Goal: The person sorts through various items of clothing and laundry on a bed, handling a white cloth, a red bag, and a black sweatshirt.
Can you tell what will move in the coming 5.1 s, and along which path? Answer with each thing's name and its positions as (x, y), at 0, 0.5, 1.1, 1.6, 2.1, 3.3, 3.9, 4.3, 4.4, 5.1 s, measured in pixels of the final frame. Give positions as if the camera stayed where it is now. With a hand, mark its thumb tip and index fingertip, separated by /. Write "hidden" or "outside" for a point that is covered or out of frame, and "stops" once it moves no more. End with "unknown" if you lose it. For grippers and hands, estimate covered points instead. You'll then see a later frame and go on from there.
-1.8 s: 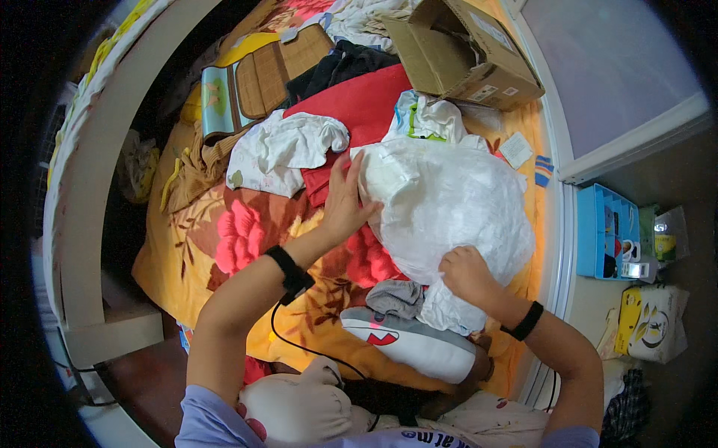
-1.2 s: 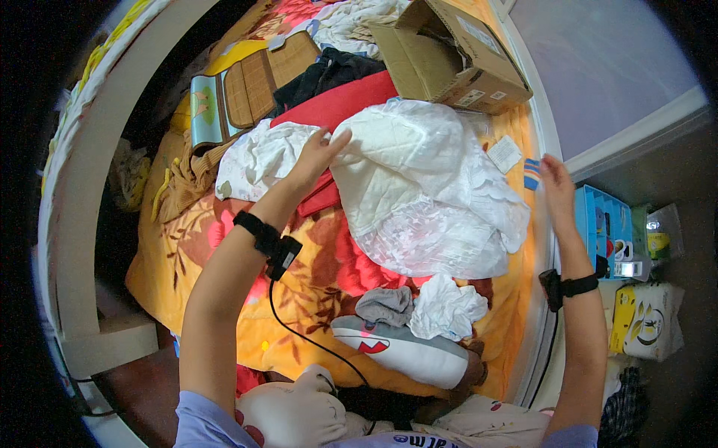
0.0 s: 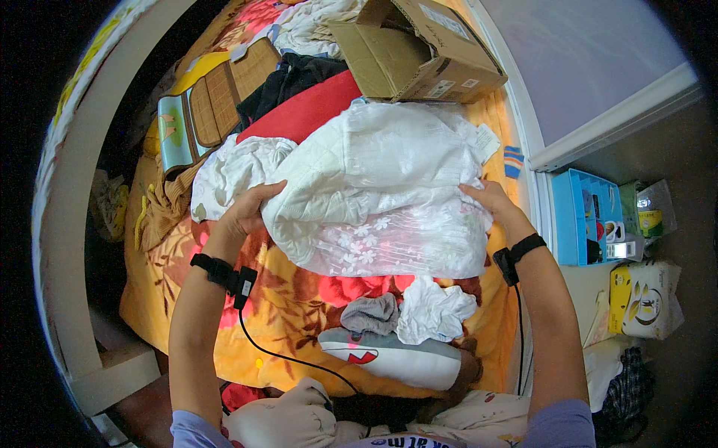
white quilted lace cover: (379, 190) (348, 154) (467, 59) (520, 194) (575, 189) (573, 109) (486, 208) (470, 191) (474, 183) (485, 239)
left hand: (281, 176)/(295, 181) (169, 67)/(229, 53) unknown
right hand: (466, 181)/(478, 180) (531, 157)/(502, 148) (570, 59)/(512, 17) (663, 173)/(580, 14) (680, 181)/(653, 127) (659, 108)/(638, 83) (573, 191)/(549, 162) (533, 204)/(534, 158) (533, 216)/(539, 168) (502, 170)/(475, 167)

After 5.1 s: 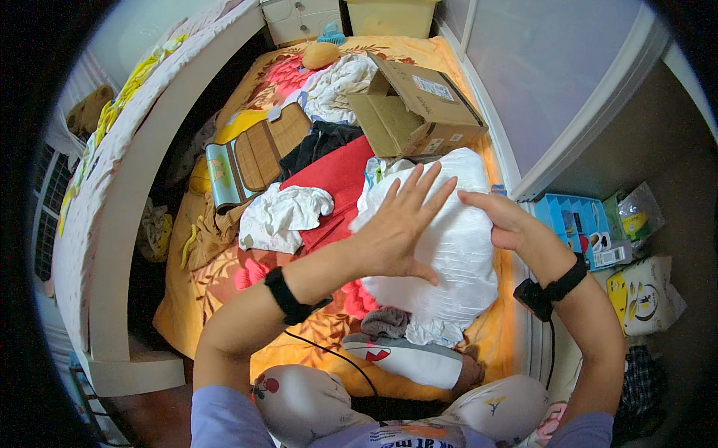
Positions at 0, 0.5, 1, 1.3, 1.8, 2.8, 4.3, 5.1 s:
white quilted lace cover: (449, 241) (417, 228) (434, 257) (482, 195) (483, 239) (632, 304) (646, 274) (712, 246)
left hand: (434, 253)/(447, 174) (408, 193)/(409, 188) (439, 201)/(438, 202) (426, 199)/(444, 232) (450, 202)/(477, 217) (554, 252)/(556, 248) (562, 229)/(567, 223) (587, 229)/(591, 222)
right hand: (458, 196)/(444, 198) (471, 223)/(485, 192) (445, 217)/(451, 191) (491, 180)/(510, 161) (499, 222)/(493, 206) (639, 318)/(640, 310) (645, 298)/(662, 284) unknown

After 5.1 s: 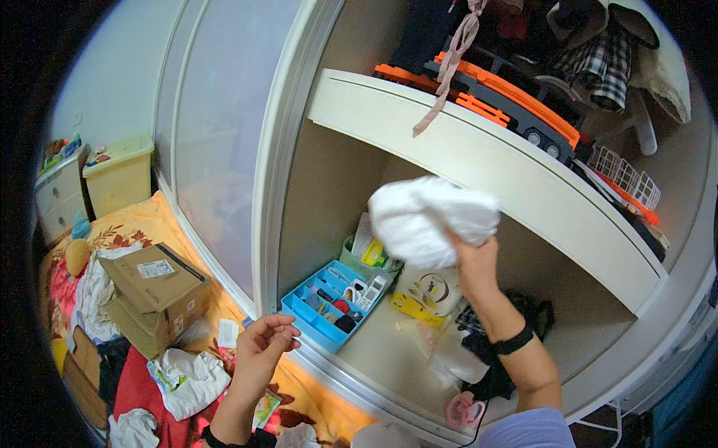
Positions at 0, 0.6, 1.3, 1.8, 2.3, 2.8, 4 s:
white quilted lace cover: (430, 221) (610, 152) hidden hidden hidden hidden hidden
cardboard box: (155, 297) (155, 297) (155, 297) (155, 297) (176, 312) (219, 351) (243, 369)
white fruit-print garment: hidden hidden hidden hidden (184, 332) (184, 332) (221, 361)
left hand: (290, 332)/(293, 322) (296, 339)/(300, 323) (158, 359)/(154, 347) (186, 431)/(181, 423) (160, 403)/(162, 393) (203, 395)/(202, 378) (267, 428)/(255, 409)
right hand: (443, 238)/(453, 217) (616, 183)/(610, 162) (264, 351)/(249, 349) (163, 322)/(150, 317) (211, 327)/(203, 326) (292, 375)/(278, 373) (221, 350)/(219, 336)

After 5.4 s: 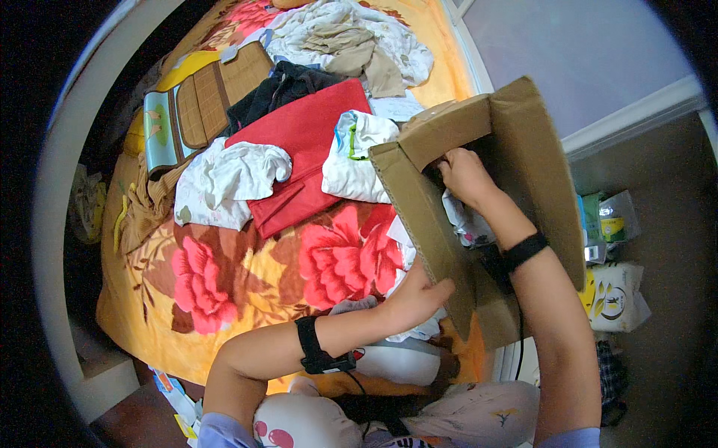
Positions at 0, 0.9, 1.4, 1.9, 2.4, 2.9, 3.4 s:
cardboard box: (477, 207) (477, 203) (470, 178) (473, 171) (384, 111) (205, 129) (86, 348)
white fruit-print garment: (468, 221) (468, 221) (468, 221) (474, 187) (531, 104) (526, 105) (280, 184)
thin translucent tube: hidden (553, 215) (599, 243) (476, 228) (344, 58) (344, 58) hidden
left hand: (446, 281)/(457, 255) (440, 268)/(451, 235) (435, 265)/(444, 228) (434, 275)/(443, 236) (374, 227)/(371, 172) (179, 259)/(172, 212) (134, 419)/(118, 400)
right hand: (437, 163)/(436, 159) (606, 195)/(591, 184) (633, 234)/(624, 208) (485, 194)/(486, 186) (621, 159)/(632, 141) (554, 129)/(535, 104) (340, 191)/(331, 164)

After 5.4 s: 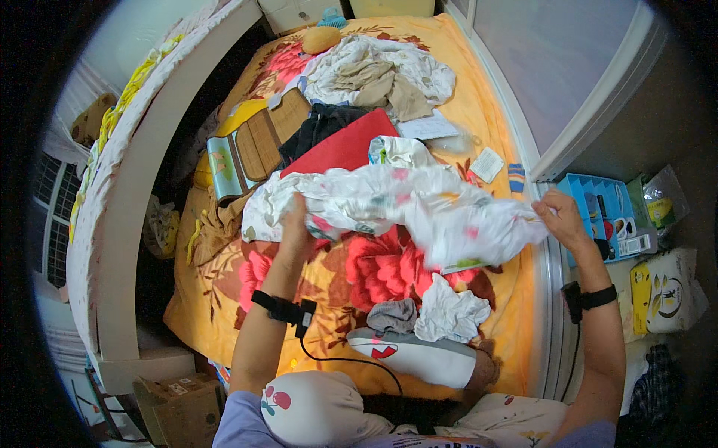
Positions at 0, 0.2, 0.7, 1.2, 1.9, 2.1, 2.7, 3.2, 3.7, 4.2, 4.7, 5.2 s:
white fruit-print garment: (432, 213) (415, 220) (416, 248) (415, 282) (407, 238) (405, 203) (607, 240) (662, 183) (645, 185) (651, 192) (647, 187) hidden
blue and orange striped sock: (516, 177) (516, 177) (516, 177) (516, 177) (516, 177) (516, 177) (516, 177) (516, 177) (516, 177) (516, 177) (516, 177) (495, 191)
left hand: (306, 195)/(327, 194) (261, 212)/(280, 206) (266, 232)/(285, 231) (349, 230)/(374, 238) (408, 233)/(407, 198) (405, 176)/(403, 165) (579, 246)/(617, 193) (546, 235)/(549, 194) (500, 250)/(501, 221) (494, 256)/(500, 234) (426, 245)/(430, 224) (409, 259)/(413, 242)
right hand: (538, 200)/(536, 200) (559, 222)/(562, 207) (567, 191)/(557, 192) (434, 237)/(422, 250) (427, 225)/(409, 218) (482, 200)/(449, 220) (592, 234)/(589, 214) (660, 175)/(677, 186) (642, 193)/(643, 191) (633, 190)/(635, 191) (631, 177)/(632, 169) (511, 179)/(510, 173)

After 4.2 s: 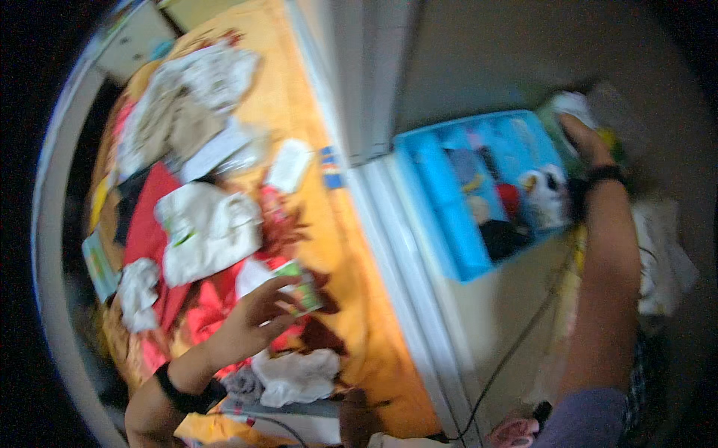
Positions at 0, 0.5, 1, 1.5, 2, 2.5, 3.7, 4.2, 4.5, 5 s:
blue and orange striped sock: (330, 167) (330, 167) (292, 206) (258, 246) (278, 301) (226, 311) (229, 302) stops
gray gathered cloth: (241, 384) (241, 384) (241, 384) (241, 384) (185, 357) (189, 354) (226, 356) (266, 329) (205, 325) (171, 294)
small white cloth: (297, 375) (297, 375) (297, 375) (297, 375) (285, 344) (213, 349) (203, 359) stops
red fabric bag: (151, 230) (151, 230) (151, 230) (151, 230) (151, 230) (151, 230) (151, 230) (151, 230) (151, 230) (147, 248)
black sweatshirt: (132, 193) (132, 193) (132, 193) (132, 193) (132, 193) (132, 193) (132, 193) (132, 193) (132, 193) (175, 262)
crumpled white garment: (140, 286) (140, 286) (140, 286) (140, 286) (140, 286) (140, 286) (140, 286) (140, 286) (140, 286) (100, 275)
left hand: (277, 328)/(283, 289) (203, 337)/(202, 305) (207, 346)/(207, 323) (195, 374)/(191, 358) (175, 349)/(180, 341) (174, 349)/(181, 341) (227, 392)/(222, 356) (169, 364)/(162, 355) (149, 351)/(153, 345) (138, 321)/(142, 310)
right hand: (538, 113)/(543, 112) (523, 99)/(523, 83) (323, 168)/(323, 158) (266, 240)/(262, 234) (289, 325)/(288, 317) (244, 325)/(234, 301) (223, 367)/(220, 348) (251, 317)/(251, 306) (182, 297)/(191, 313) (154, 275)/(149, 279)

